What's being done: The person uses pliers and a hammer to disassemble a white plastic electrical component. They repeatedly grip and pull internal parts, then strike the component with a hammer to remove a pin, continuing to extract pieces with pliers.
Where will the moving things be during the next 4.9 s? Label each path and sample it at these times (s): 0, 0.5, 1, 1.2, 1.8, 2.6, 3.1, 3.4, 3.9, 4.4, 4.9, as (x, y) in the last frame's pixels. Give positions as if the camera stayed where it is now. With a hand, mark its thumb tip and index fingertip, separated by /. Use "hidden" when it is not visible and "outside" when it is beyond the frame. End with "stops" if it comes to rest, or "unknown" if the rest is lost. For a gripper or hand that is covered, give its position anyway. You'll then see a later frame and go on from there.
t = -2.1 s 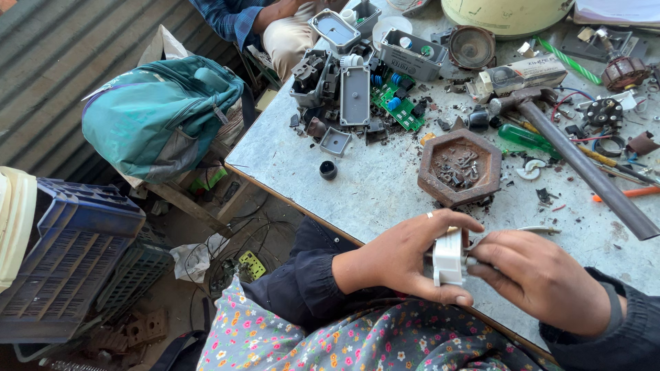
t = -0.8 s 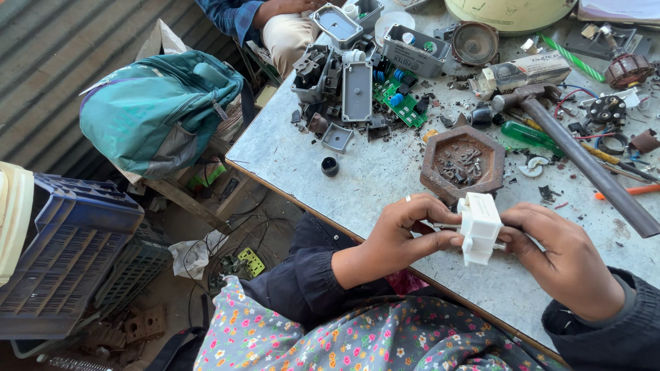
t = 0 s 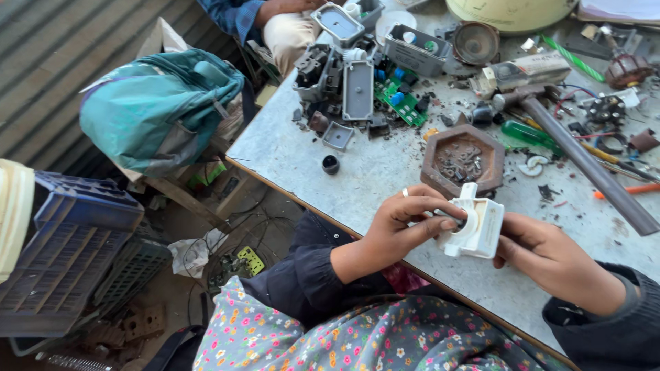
white plastic electrical component: (473, 226) (474, 234) (475, 228) (466, 227) (416, 192) (421, 199) (435, 214) (434, 215) (450, 231) (450, 226) (454, 231)
metal pliers: hidden hidden hidden hidden (489, 243) (483, 236) (493, 243) (497, 249) (484, 269) (482, 267) (485, 255)
left hand: (449, 227)/(459, 214) (454, 237)/(455, 225) (463, 291)/(466, 180) (473, 275)/(473, 180) (419, 197)/(427, 157) (409, 202)/(435, 170) (435, 223)/(462, 198) (432, 223)/(465, 198) (451, 240)/(480, 225) (454, 230)/(481, 222) (466, 267)/(489, 220)
right hand: (498, 241)/(477, 229) (494, 252)/(491, 230) (493, 250)/(492, 229) (490, 254)/(488, 231) (498, 246)/(491, 229) (511, 247)/(499, 223) (511, 246)/(494, 228) (503, 273)/(496, 238) (503, 285)/(490, 256) (484, 315)/(488, 259) (494, 266)/(491, 240)

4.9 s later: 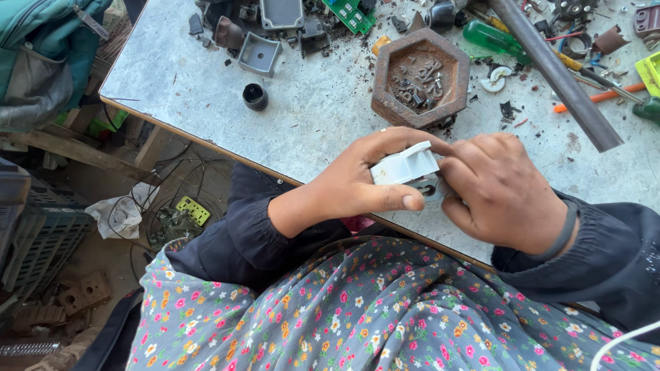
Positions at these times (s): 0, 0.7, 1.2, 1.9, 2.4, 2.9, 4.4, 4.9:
white plastic electrical component: (404, 166) (384, 131) (366, 121) (372, 134) (370, 133) (368, 129) (403, 143) (417, 147)
metal pliers: (438, 185) (446, 155) (429, 156) (431, 158) (421, 161) (421, 160) (437, 158) (450, 157)
left hand: (419, 207)/(443, 148) (382, 123)/(412, 100) (340, 102)/(379, 76) (341, 103)/(399, 95) (327, 101)/(396, 90) (320, 95)/(392, 82) (369, 123)/(427, 102) (373, 129)/(443, 113)
right hand: (448, 197)/(444, 169) (442, 159)/(434, 133) (455, 167)/(429, 145) (447, 176)/(433, 140) (442, 178)/(429, 143) (433, 189)/(430, 147) (439, 166)/(441, 130) (450, 151)/(450, 120)

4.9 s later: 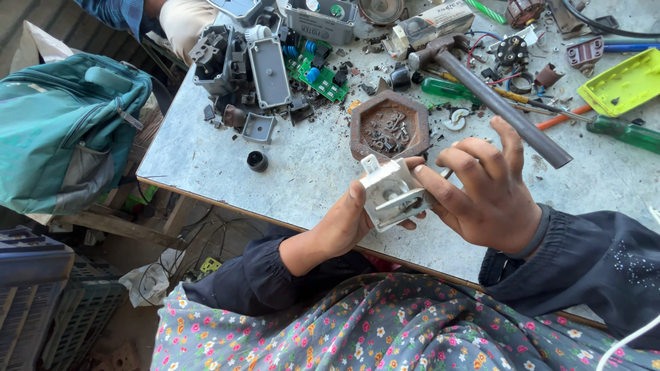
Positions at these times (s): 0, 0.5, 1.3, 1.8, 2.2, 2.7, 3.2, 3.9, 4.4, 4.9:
white plastic electrical component: (393, 193) (377, 184) (381, 188) (383, 190) (387, 181) (397, 185) (395, 204) (381, 197) (373, 187) (369, 194)
left hand: (351, 183)/(415, 162) (337, 164)/(404, 156) (345, 175)/(404, 160) (349, 186)/(400, 156) (351, 196)/(389, 145) (404, 225)/(400, 158) (406, 250)/(414, 170) (403, 216)/(396, 160) (401, 214)/(381, 150) (411, 233)/(364, 159)
right hand: (426, 192)/(418, 168) (427, 193)/(427, 173) (416, 215)/(437, 178) (414, 216)/(431, 179) (432, 198)/(431, 173) (438, 196)/(425, 165) (434, 202)/(418, 176) (436, 204)/(426, 180) (435, 220)/(428, 189) (435, 220)/(426, 191)

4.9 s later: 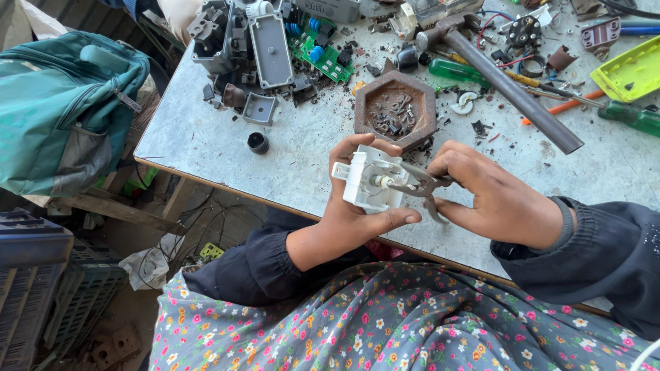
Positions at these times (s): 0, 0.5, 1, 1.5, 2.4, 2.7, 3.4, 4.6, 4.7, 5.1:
metal pliers: (429, 188) (423, 194) (418, 191) (419, 193) (409, 192) (413, 188) (423, 186) (441, 156) (442, 152) (448, 169)
left hand: (415, 220)/(368, 142) (422, 226)/(375, 145) (413, 213)/(372, 139) (403, 208)/(376, 148) (405, 213)/(365, 144) (408, 209)/(365, 143) (409, 200)/(370, 144) (391, 206)/(390, 142) (389, 204)/(390, 140) (378, 198)/(355, 121)
right hand: (441, 208)/(432, 177) (437, 219)/(424, 179) (418, 219)/(417, 172) (418, 222)/(418, 175) (405, 235)/(412, 177) (407, 215)/(422, 171) (430, 206)/(439, 180) (441, 185)/(448, 158) (444, 179)/(454, 155) (449, 187)/(455, 161)

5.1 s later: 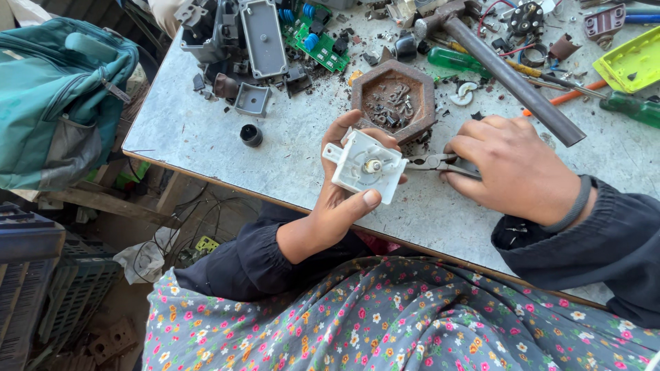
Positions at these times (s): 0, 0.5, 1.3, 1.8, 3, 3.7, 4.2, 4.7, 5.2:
white plastic electrical component: (368, 166) (392, 168) (395, 111) (385, 105) (367, 97) (369, 103) stops
claw hammer with dark handle: (502, 71) (502, 71) (509, 55) (511, 50) (495, 131) (471, 147) (469, 131) (472, 137) (475, 127)
left hand: (376, 191)/(353, 112) (416, 205)/(384, 134) (401, 146)/(379, 87) (389, 138)/(364, 91) (379, 126)/(344, 69) (379, 133)/(363, 78) (380, 135)/(368, 80) (375, 135)/(366, 76) (374, 131)/(359, 81)
right hand: (449, 181)/(455, 154) (449, 162)/(456, 135) (521, 83)/(515, 41) (522, 72)/(520, 31) (476, 151)/(472, 95) (462, 168)/(458, 103) (466, 158)/(461, 92) (475, 171)/(464, 104) (479, 167)/(469, 101)

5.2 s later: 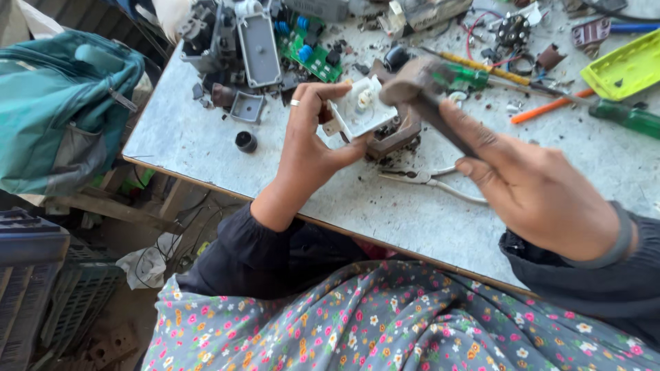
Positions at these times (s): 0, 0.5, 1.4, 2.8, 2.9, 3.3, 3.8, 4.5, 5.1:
white plastic electrical component: (361, 108) (357, 107) (363, 115) (364, 111) (363, 111) (366, 110) (349, 92) (304, 82) (306, 75)
claw hammer with dark handle: (459, 134) (454, 146) (492, 132) (596, 120) (441, 140) (448, 139) (488, 120) (470, 139) (456, 147)
left hand: (364, 138)/(347, 89) (380, 142)/(350, 82) (376, 144)/(354, 94) (373, 137)/(351, 96) (374, 138)/(352, 93) (374, 134)/(354, 91) (343, 105)/(343, 89) (259, 81)/(317, 73) (263, 79)/(324, 74)
right hand: (466, 173)/(454, 107) (451, 172)/(436, 108) (479, 169)/(478, 104) (473, 167)/(462, 133) (457, 171)/(442, 140) (465, 169)/(452, 137) (474, 151)/(481, 82) (455, 163)/(454, 98) (444, 168)/(440, 105)

